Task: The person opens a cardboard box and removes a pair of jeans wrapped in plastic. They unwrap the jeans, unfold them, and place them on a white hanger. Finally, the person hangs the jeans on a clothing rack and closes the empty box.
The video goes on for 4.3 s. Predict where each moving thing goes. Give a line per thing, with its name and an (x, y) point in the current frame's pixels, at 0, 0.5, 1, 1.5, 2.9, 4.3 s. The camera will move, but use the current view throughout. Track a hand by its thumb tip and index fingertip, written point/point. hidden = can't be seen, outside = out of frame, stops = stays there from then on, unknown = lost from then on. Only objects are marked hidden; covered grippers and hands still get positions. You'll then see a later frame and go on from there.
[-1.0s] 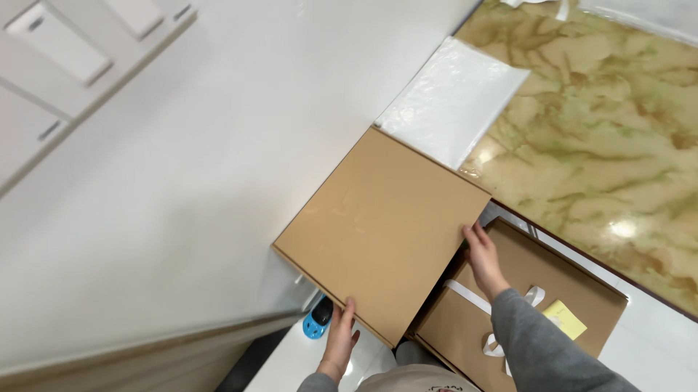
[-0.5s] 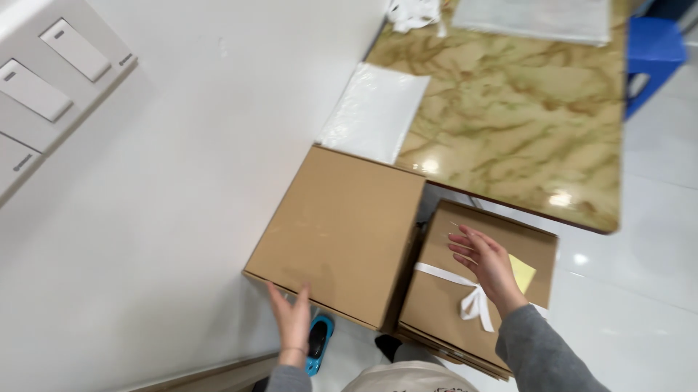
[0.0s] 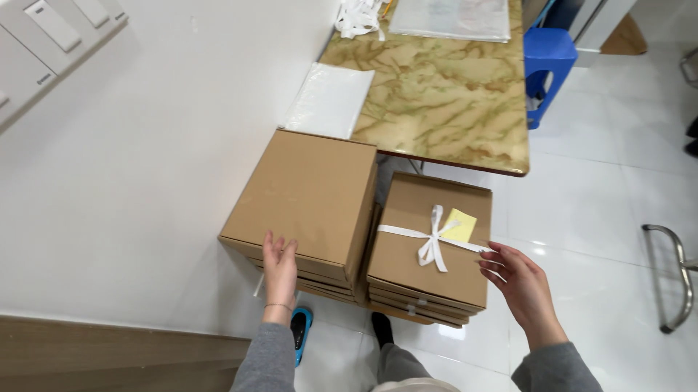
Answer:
left hand: (295, 243)/(270, 233) (437, 223)/(432, 209) (541, 163)/(531, 155) (551, 103)/(542, 100) (494, 8)/(480, 10) (456, 9)/(442, 17)
right hand: (504, 251)/(491, 245) (609, 278)/(590, 271) outside (693, 117)/(681, 127) outside outside

